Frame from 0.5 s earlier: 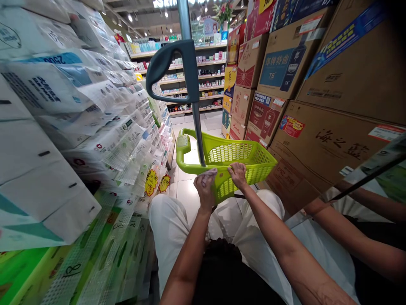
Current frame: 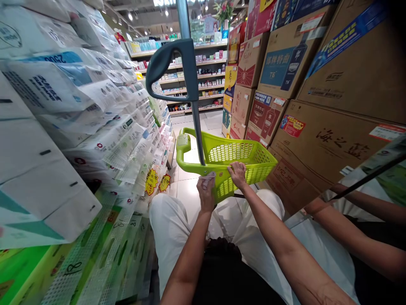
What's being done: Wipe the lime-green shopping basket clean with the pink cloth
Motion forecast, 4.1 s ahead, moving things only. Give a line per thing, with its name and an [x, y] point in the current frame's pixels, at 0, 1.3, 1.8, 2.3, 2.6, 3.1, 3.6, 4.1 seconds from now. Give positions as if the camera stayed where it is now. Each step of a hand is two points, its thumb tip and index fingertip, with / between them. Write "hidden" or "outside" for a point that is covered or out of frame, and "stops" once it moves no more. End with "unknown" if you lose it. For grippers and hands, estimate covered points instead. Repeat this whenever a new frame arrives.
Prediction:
lime-green shopping basket cart: [228, 162] [228, 162] [228, 162] [228, 162] [228, 162] [228, 165] [225, 162] [219, 158]
pink cloth: [208, 179] [207, 178] [209, 179] [210, 186] [212, 189] [193, 174] [198, 168] [192, 159]
left hand: [213, 186]/[212, 179] [214, 185]/[213, 179] [213, 187]/[213, 180] [213, 192]/[214, 185] [215, 194]/[216, 189] [196, 183]/[198, 170] [194, 173]/[203, 165] [188, 167]/[198, 158]
right hand: [228, 167]/[228, 168] [229, 168]/[228, 168] [229, 168]/[228, 168] [229, 168]/[228, 168] [230, 168]/[228, 169] [228, 169]/[228, 171] [229, 160]/[226, 163] [228, 157]/[222, 164]

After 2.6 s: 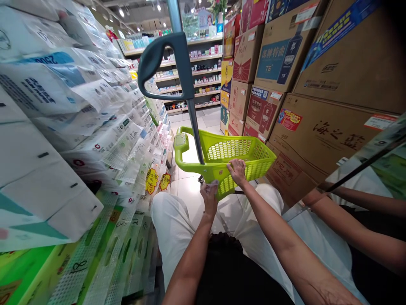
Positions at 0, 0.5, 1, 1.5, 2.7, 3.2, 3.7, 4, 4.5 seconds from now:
lime-green shopping basket cart: [226, 158] [226, 161] [223, 158] [217, 155] [211, 154] [211, 157] stops
pink cloth: [211, 186] [192, 171] [197, 165] [190, 157] [207, 173] [197, 164] [182, 160] [194, 162] [178, 160]
left hand: [215, 190]/[215, 185] [195, 180]/[196, 167] [193, 171]/[202, 162] [187, 165]/[196, 156] [211, 180]/[204, 170] [203, 175]/[203, 163] [193, 165]/[182, 157] [199, 169]/[190, 160] [184, 166]/[178, 157]
right hand: [228, 165]/[227, 166] [227, 165]/[227, 167] [227, 156]/[225, 160] [225, 153]/[220, 161] [232, 154]/[228, 162] [242, 163]/[237, 160] [228, 162]/[232, 173] [236, 161]/[239, 171] [243, 158]/[243, 167]

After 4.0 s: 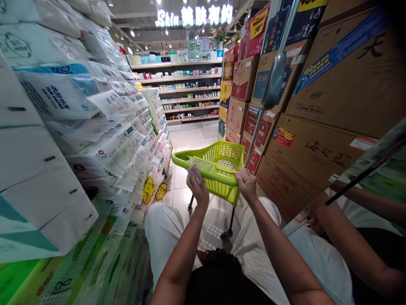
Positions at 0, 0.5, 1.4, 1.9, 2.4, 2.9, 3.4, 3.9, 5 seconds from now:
pink cloth: [195, 173] [179, 170] [176, 163] [190, 165] [209, 161] [198, 173] [202, 179] [196, 179] [193, 197]
left hand: [199, 179]/[191, 170] [185, 176]/[179, 167] [179, 166]/[181, 166] [188, 168]/[194, 164] [209, 166]/[215, 163] [193, 181]/[202, 174] [197, 188]/[207, 182] [196, 193]/[201, 186] [193, 194]/[186, 193]
right hand: [236, 173]/[239, 183] [243, 171]/[243, 180] [240, 172]/[240, 181] [248, 172]/[246, 180] [248, 172]/[246, 171] [251, 169]/[247, 170] [232, 173]/[227, 168] [241, 168]/[235, 168] [241, 167]/[236, 167]

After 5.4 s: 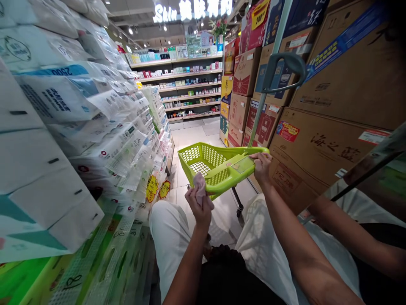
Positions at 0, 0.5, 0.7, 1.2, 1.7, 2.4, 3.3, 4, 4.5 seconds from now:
lime-green shopping basket cart: [217, 167] [216, 171] [214, 171] [215, 172] [214, 171] [212, 169] [210, 167] [205, 167] [207, 168]
pink cloth: [200, 188] [193, 189] [197, 191] [219, 189] [214, 185] [210, 180] [202, 174] [212, 168] [217, 167]
left hand: [199, 191]/[193, 185] [196, 191]/[192, 186] [199, 192]/[196, 186] [218, 196]/[219, 188] [210, 186]/[215, 181] [210, 187]/[211, 181] [209, 181]/[207, 175] [208, 173]/[209, 168] [217, 171]/[220, 168]
right hand: [256, 160]/[249, 160] [259, 160]/[251, 160] [260, 162]/[252, 161] [252, 172]/[243, 169] [249, 172]/[241, 169] [251, 171]/[241, 168] [233, 175]/[231, 168] [240, 169]/[238, 175] [253, 165]/[249, 169]

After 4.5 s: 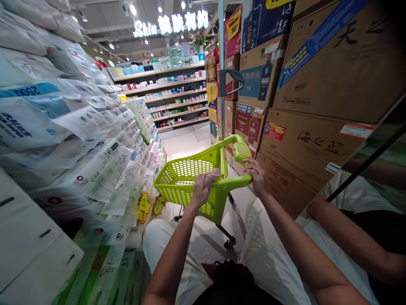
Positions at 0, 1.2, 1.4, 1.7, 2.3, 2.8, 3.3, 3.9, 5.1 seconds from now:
pink cloth: [212, 176] [222, 147] [225, 155] [217, 181] [206, 177] [196, 183] [201, 192] [207, 190] [220, 196]
left hand: [212, 181]/[215, 178] [222, 150]/[223, 148] [222, 160]/[226, 158] [225, 177]/[227, 178] [208, 183]/[210, 179] [200, 188]/[200, 179] [203, 197]/[200, 188] [212, 194]/[207, 184] [225, 202]/[222, 197]

